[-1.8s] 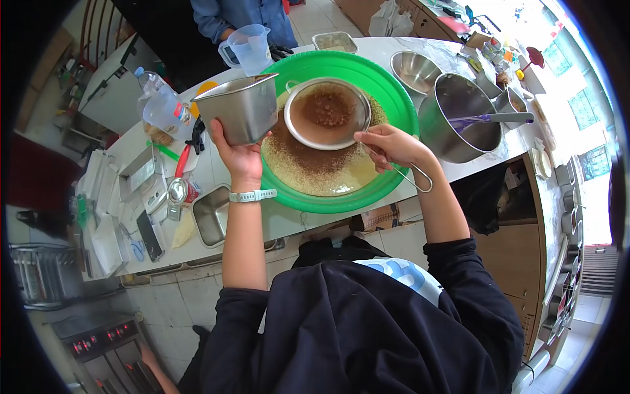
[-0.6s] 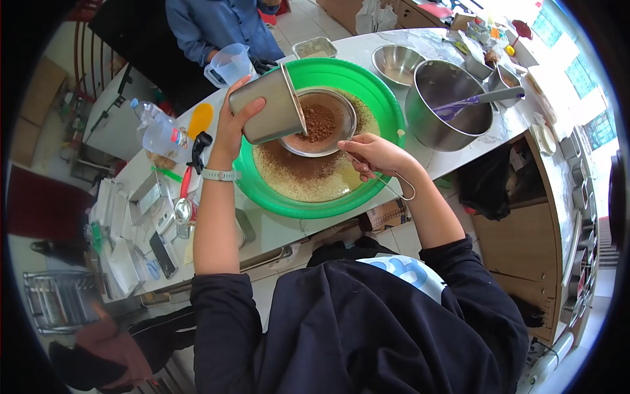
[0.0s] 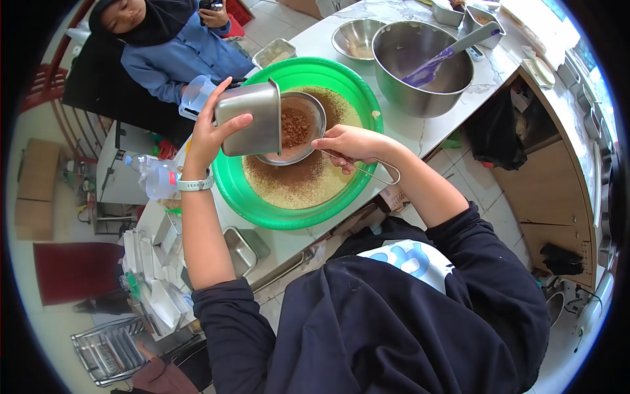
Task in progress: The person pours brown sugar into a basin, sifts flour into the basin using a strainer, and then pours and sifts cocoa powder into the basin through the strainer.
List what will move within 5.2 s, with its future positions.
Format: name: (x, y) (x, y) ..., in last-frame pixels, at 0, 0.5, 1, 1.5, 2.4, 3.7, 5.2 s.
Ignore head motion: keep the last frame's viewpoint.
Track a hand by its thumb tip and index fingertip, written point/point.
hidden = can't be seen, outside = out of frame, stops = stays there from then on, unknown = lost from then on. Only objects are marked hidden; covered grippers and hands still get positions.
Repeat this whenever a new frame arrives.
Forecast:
square stainless steel container: (249, 118) (252, 118) (256, 121) (251, 129) (250, 129) (208, 144) (223, 128)
left hand: (249, 119)/(233, 82) (253, 118)/(236, 79) (253, 121)/(239, 78) (250, 128)/(235, 86) (253, 135)/(231, 85) (182, 172)/(187, 145) (208, 122)/(200, 103)
right hand: (313, 145)/(334, 158) (314, 147)/(332, 163) (312, 150)/(331, 166) (313, 154)/(333, 166) (311, 152)/(335, 165) (312, 137)/(324, 151) (311, 141)/(325, 154)

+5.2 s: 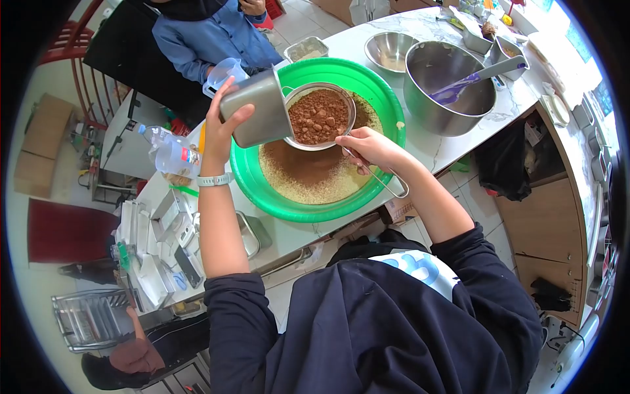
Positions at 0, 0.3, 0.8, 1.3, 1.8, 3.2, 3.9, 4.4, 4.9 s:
square stainless steel container: (257, 108) (250, 104) (250, 108) (261, 114) (146, 160) (229, 242) stops
metal mesh strainer with wire handle: (317, 116) (317, 115) (317, 116) (316, 117) (312, 115) (298, 120) (292, 123) (300, 117) (301, 117)
left hand: (243, 100)/(234, 81) (226, 106)/(235, 82) (240, 106)/(234, 84) (254, 113)/(237, 86) (134, 197)/(136, 154) (193, 247)/(169, 218) (230, 128)/(222, 115) (235, 127)/(228, 112) (237, 129)/(230, 112)
right hand: (337, 139)/(348, 154) (337, 138)/(348, 153) (337, 140)/(348, 155) (336, 142)/(347, 157) (336, 138)/(348, 151) (326, 142)/(340, 157) (318, 144)/(330, 156) stops

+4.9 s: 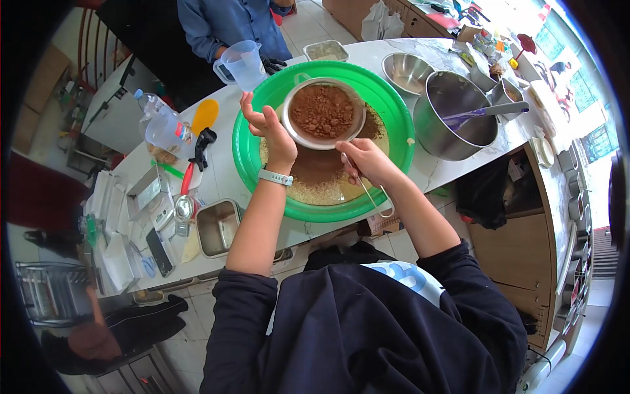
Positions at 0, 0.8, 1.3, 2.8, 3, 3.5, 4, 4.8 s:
left hand: (261, 109)/(252, 92) (266, 109)/(251, 92) (267, 111)/(250, 91) (286, 103)/(256, 84) unknown
right hand: (337, 142)/(343, 159) (336, 146)/(344, 161) (336, 145)/(343, 160) (345, 134)/(349, 146) stops

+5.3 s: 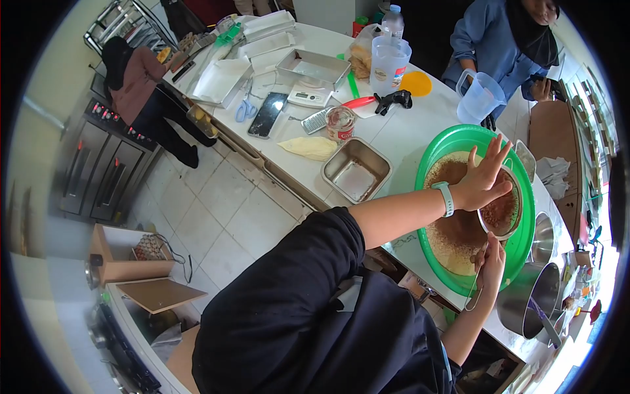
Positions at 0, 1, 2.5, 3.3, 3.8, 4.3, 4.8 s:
left hand: (511, 190)/(504, 141) (500, 181)/(495, 140) unknown

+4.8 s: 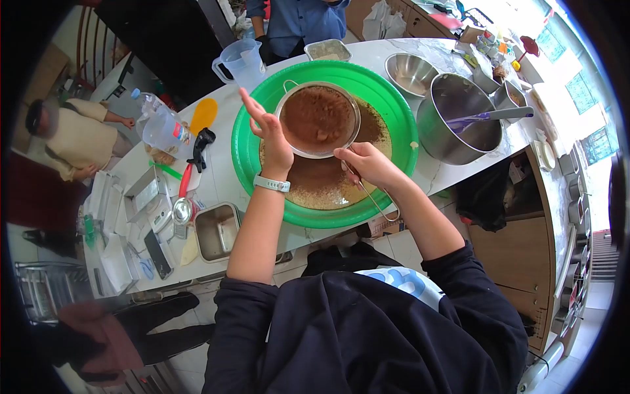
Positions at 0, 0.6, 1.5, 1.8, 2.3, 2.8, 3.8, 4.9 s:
metal mesh strainer with wire handle: (318, 119) (330, 109) (320, 119) (328, 111) (323, 115) (317, 120) (312, 125) (324, 115)

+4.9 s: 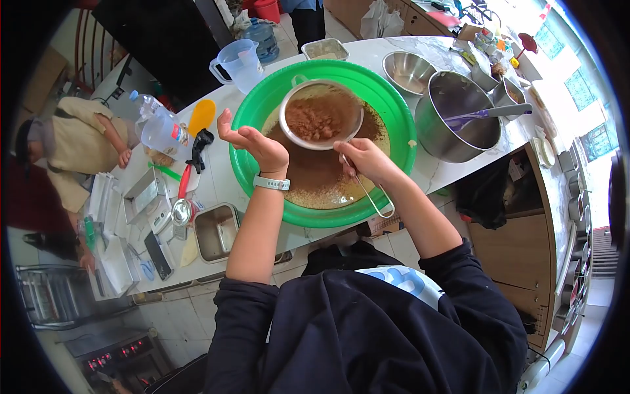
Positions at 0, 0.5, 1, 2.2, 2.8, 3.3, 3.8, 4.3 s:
metal mesh strainer with wire handle: (321, 114) (321, 112) (320, 114) (320, 113) (310, 125) stops

